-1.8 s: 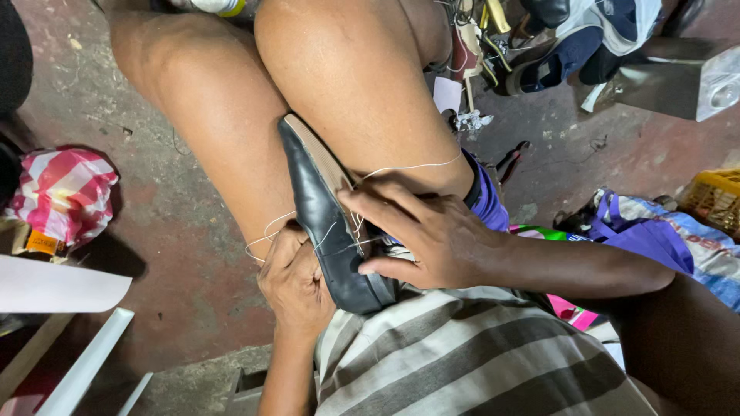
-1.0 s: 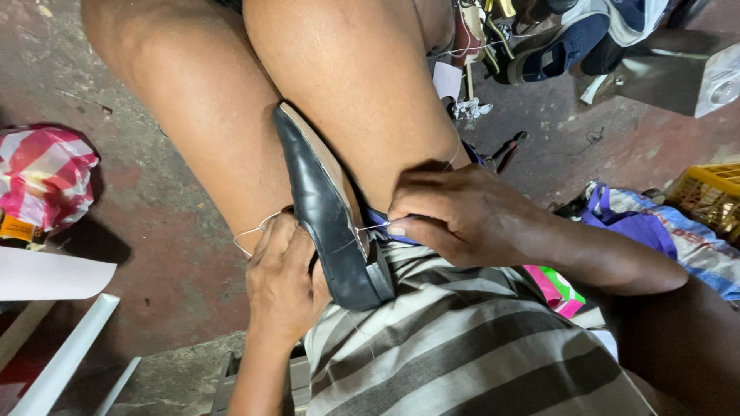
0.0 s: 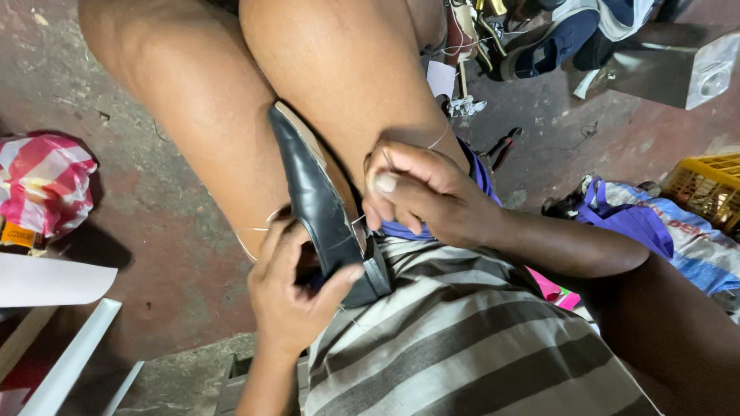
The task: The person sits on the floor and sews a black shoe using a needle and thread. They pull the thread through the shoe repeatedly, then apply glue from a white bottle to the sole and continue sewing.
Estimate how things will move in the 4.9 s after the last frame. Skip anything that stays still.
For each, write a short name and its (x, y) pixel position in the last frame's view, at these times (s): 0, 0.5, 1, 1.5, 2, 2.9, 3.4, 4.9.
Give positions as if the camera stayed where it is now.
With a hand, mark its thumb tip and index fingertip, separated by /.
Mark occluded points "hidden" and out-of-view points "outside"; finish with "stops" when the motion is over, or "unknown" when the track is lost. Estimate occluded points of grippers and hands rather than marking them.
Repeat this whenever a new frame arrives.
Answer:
black leather shoe with tan sole: (324, 207) (307, 204) (298, 206) (301, 199) (316, 193) (333, 199) (330, 209) (334, 205)
white sewing thread: (360, 218) (363, 164) (366, 164) (362, 165) (356, 175) (391, 161) (388, 163) (392, 175)
wooden-handled sewing awl: (387, 162) (354, 197) (320, 233) (326, 224) (350, 213) (364, 220) hidden hidden
left hand: (353, 265)/(317, 226) (299, 246)/(287, 209) (301, 252)/(290, 216) (310, 246)/(299, 214) (339, 232)/(319, 214) (335, 253)/(319, 223) (330, 241)/(311, 217) (333, 246)/(309, 226)
right hand: (376, 177)/(376, 198) (480, 116)/(451, 105) (365, 236)/(329, 220) (369, 228)/(333, 211) (389, 217)/(357, 205) (392, 214)/(366, 211) (384, 231)/(353, 210) (380, 229)/(368, 214)

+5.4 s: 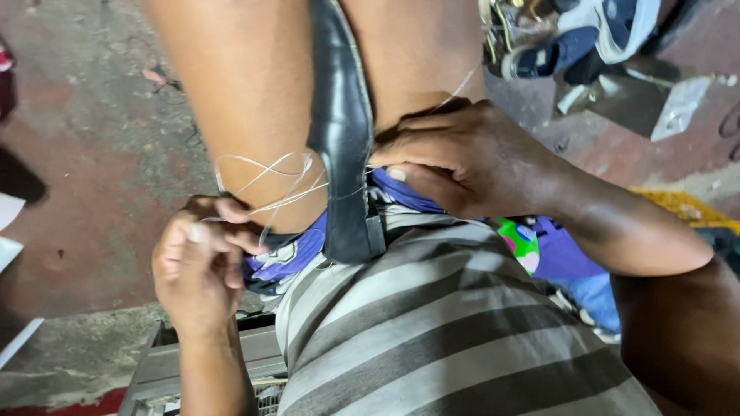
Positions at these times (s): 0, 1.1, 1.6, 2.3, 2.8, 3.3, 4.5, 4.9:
black leather shoe with tan sole: (345, 136) (348, 118) (339, 129) (348, 133) (343, 131) (346, 123) (369, 86) (362, 85)
white sewing thread: (295, 194) (447, 68) (421, 91) (442, 97) (390, 130) (403, 141) (368, 153) (475, 113)
left hand: (198, 223)/(220, 240) (303, 143)/(307, 120) (312, 155)/(315, 161) (326, 164)/(332, 159) (378, 200)/(328, 173) (367, 177)/(304, 141) (395, 184)/(374, 68) (400, 192)/(379, 76)
right hand: (397, 170)/(376, 159) (407, 154)/(383, 137) (410, 168)/(378, 147) (380, 176)/(397, 158) (380, 165)/(412, 131) (446, 151)/(473, 135) (388, 161)/(386, 133) unknown

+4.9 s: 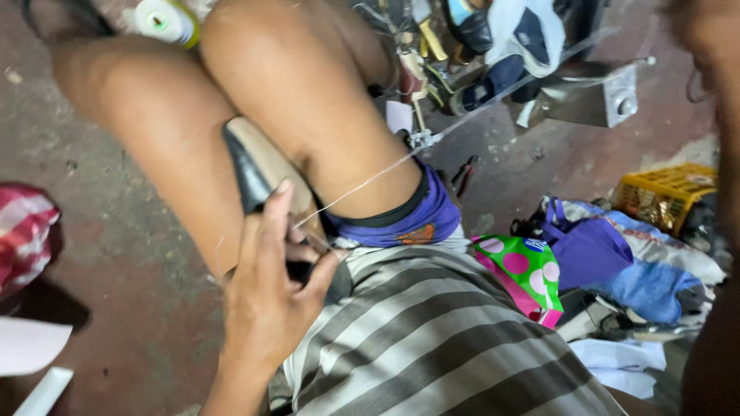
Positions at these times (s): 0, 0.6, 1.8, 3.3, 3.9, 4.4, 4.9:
black leather shoe with tan sole: (275, 191) (273, 194) (282, 216) (273, 218) (283, 224) (283, 220) (275, 225)
white sewing thread: (370, 180) (314, 225) (311, 221) (317, 236) (319, 234) (314, 224) (324, 197)
wooden-handled sewing awl: hidden hidden (343, 224) hidden (332, 179) hidden hidden
left hand: (340, 256)/(281, 183) (325, 246)/(271, 188) (262, 252)/(244, 238) (252, 255)/(248, 285) (284, 254)/(269, 264) (302, 272)/(269, 252) (264, 273)/(248, 227)

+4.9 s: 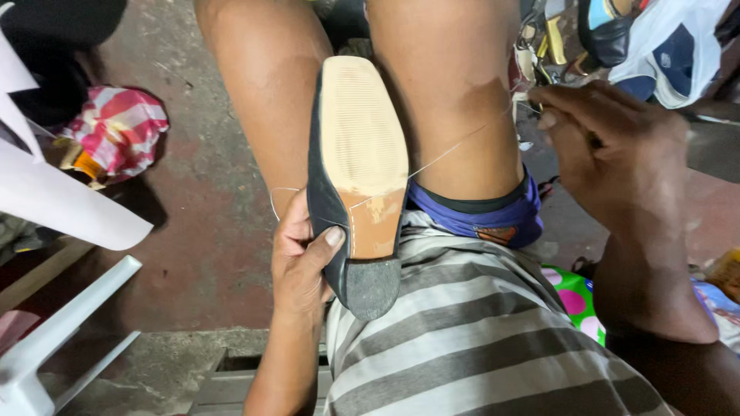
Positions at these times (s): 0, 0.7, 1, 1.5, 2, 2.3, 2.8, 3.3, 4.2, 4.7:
black leather shoe with tan sole: (360, 187) (351, 187) (354, 181) (367, 177) (379, 186) (383, 191) (386, 196) (391, 198) (390, 198) (377, 188)
white sewing thread: (420, 170) (417, 157) (413, 156) (416, 144) (423, 159) (425, 167) (422, 163) (438, 157) (449, 143) (363, 214)
wooden-handled sewing awl: hidden (362, 205) (369, 198) (393, 189) hidden hidden hidden hidden hidden hidden
left hand: (339, 231)/(332, 183) (343, 231)/(333, 187) (351, 228)/(340, 187) (352, 238)/(363, 195) (372, 229)/(361, 195) (378, 236)/(364, 199) (378, 234)/(365, 206) (377, 233)/(374, 212) (373, 222)/(371, 206) (360, 241)/(347, 221)
right hand: (545, 112)/(522, 106) (402, 217)/(373, 194) (408, 212)/(377, 188) (430, 198)/(397, 183) (431, 198)/(405, 190) (428, 201)/(405, 198) (443, 211)/(405, 193) (419, 213)/(406, 209) (407, 210)/(411, 203) (412, 205)/(395, 202)

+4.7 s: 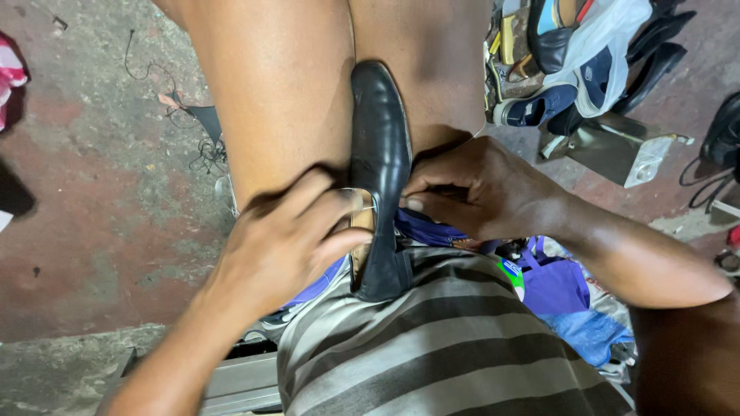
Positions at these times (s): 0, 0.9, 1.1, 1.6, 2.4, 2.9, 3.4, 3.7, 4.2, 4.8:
black leather shoe with tan sole: (383, 179) (372, 172) (366, 173) (355, 173) (361, 181) (362, 177) (377, 157) (378, 151) (352, 159) (387, 145)
white sewing thread: (363, 206) (399, 186) (389, 186) (390, 173) (459, 145) (399, 193) (413, 186) (414, 209) (337, 187) (399, 233)
wooden-handled sewing awl: hidden (448, 193) (396, 191) (383, 194) (406, 191) (420, 190) (437, 199) (414, 198) (378, 197) (418, 223)
left hand: (356, 237)/(343, 211) (302, 222)/(302, 219) (288, 194)/(306, 187) (326, 197)/(332, 192) (341, 202)/(339, 195) (374, 229)/(340, 191) (418, 223)/(407, 200) (406, 199)/(404, 193) (275, 197)/(275, 175) (401, 234)/(406, 150)
right hand: (416, 205)/(397, 198) (420, 195)/(411, 184) (416, 203)/(408, 190) (406, 215)/(393, 190) (385, 212)/(414, 195) (404, 204)/(438, 177) (444, 212)/(477, 192) (418, 242)/(432, 203) (386, 216)/(395, 200) (388, 231)/(396, 204)

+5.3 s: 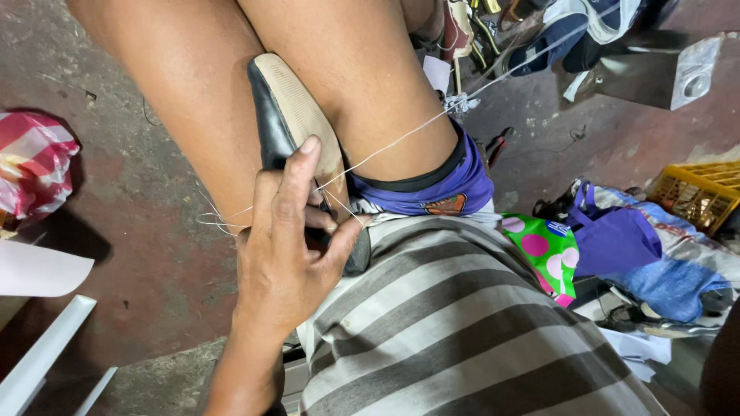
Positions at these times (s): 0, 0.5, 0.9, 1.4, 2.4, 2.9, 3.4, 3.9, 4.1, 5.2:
black leather shoe with tan sole: (303, 148) (303, 161) (299, 168) (310, 172) (298, 170) (304, 180) (317, 186) (297, 158) (283, 166) (269, 184)
white sewing thread: (376, 154) (329, 173) (348, 174) (272, 208) (339, 189) (340, 192) (348, 180) (387, 108) (361, 111) (371, 109)
wooden-handled sewing awl: (376, 190) (389, 178) (399, 169) (373, 175) hidden hidden (377, 130) (488, 108) (567, 64) (274, 201)
left hand: (366, 226)/(304, 144) (354, 208)/(281, 128) (264, 202)/(257, 186) (234, 217)/(222, 264) (269, 210)/(265, 234) (300, 206)/(284, 220) (310, 211)/(291, 217) (295, 202)/(274, 157) (260, 217)/(249, 155) (277, 235)/(263, 183)
right hand: (571, 39)/(564, 21) (397, 173)/(378, 143) (374, 191)/(358, 128) (320, 219)/(319, 114) (352, 202)/(362, 182) (379, 147)/(384, 173) (351, 141)/(366, 157) (474, 75)/(448, 71) outside/(550, 16) (323, 209)/(274, 194)

